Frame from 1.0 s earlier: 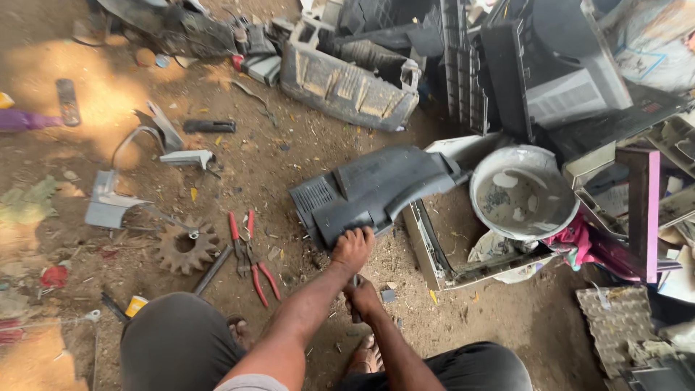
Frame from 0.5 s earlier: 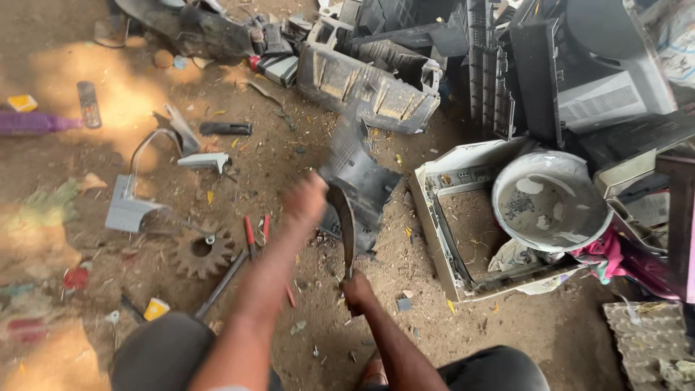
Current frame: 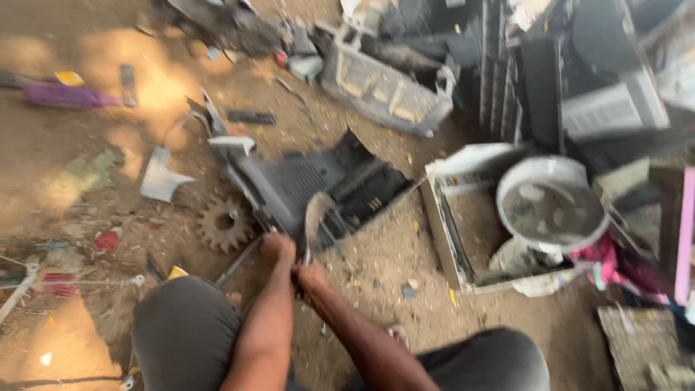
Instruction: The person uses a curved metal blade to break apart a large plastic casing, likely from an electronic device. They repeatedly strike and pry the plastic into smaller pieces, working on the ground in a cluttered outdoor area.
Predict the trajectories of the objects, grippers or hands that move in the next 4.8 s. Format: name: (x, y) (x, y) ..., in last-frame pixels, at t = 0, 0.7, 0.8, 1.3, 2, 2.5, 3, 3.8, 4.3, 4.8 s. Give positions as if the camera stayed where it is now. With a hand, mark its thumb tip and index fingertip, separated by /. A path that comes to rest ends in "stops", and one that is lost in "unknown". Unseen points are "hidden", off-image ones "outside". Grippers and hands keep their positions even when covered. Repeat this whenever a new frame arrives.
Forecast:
dark grey plastic casing: (309, 193) (324, 177) (332, 177) (316, 182) (327, 162) (327, 160) (316, 159) (310, 175) (309, 184) (303, 177)
curved metal blade: (313, 226) (333, 230) (335, 217) (431, 224) (375, 246) (434, 249) (544, 254) (367, 183) (353, 205) (352, 177)
left hand: (261, 210)/(262, 219) (289, 212)/(285, 222) (292, 216)/(287, 224) (287, 215)/(287, 226) (297, 191)/(283, 201) (302, 183)/(287, 192) (293, 188)/(278, 199) (288, 212)/(273, 215) (284, 216)/(266, 220) (280, 213)/(265, 217)
right hand: (299, 282)/(298, 270) (320, 270)/(325, 282) (332, 243)/(330, 254) (415, 260)/(414, 263) (374, 283)/(372, 289) (370, 243)/(370, 246) (430, 227)/(408, 224) (357, 236)/(352, 255) (351, 226)/(349, 239) (387, 196)/(388, 207)

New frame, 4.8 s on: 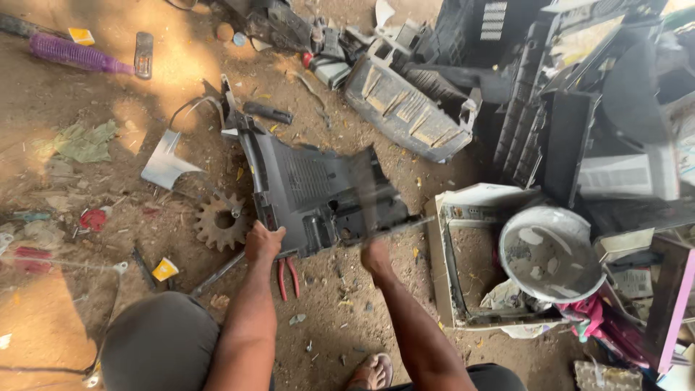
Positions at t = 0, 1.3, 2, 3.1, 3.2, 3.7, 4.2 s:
dark grey plastic casing: (315, 193) (329, 185) (331, 184) (353, 172) (355, 171) (355, 188) (478, 238)
curved metal blade: (367, 204) (515, 199) (410, 169) (392, 311) (397, 308) stops
left hand: (286, 227)/(269, 228) (294, 210)/(276, 205) (297, 212)/(280, 208) (314, 155)/(311, 166) (312, 162)/(313, 172) (326, 186)/(330, 198) (420, 267)/(411, 263)
right hand: (397, 227)/(397, 238) (411, 178)/(397, 185) (380, 199)/(375, 208) (359, 308)/(355, 317) (370, 282)/(370, 289) (370, 264)/(375, 260) (464, 332)/(470, 325)

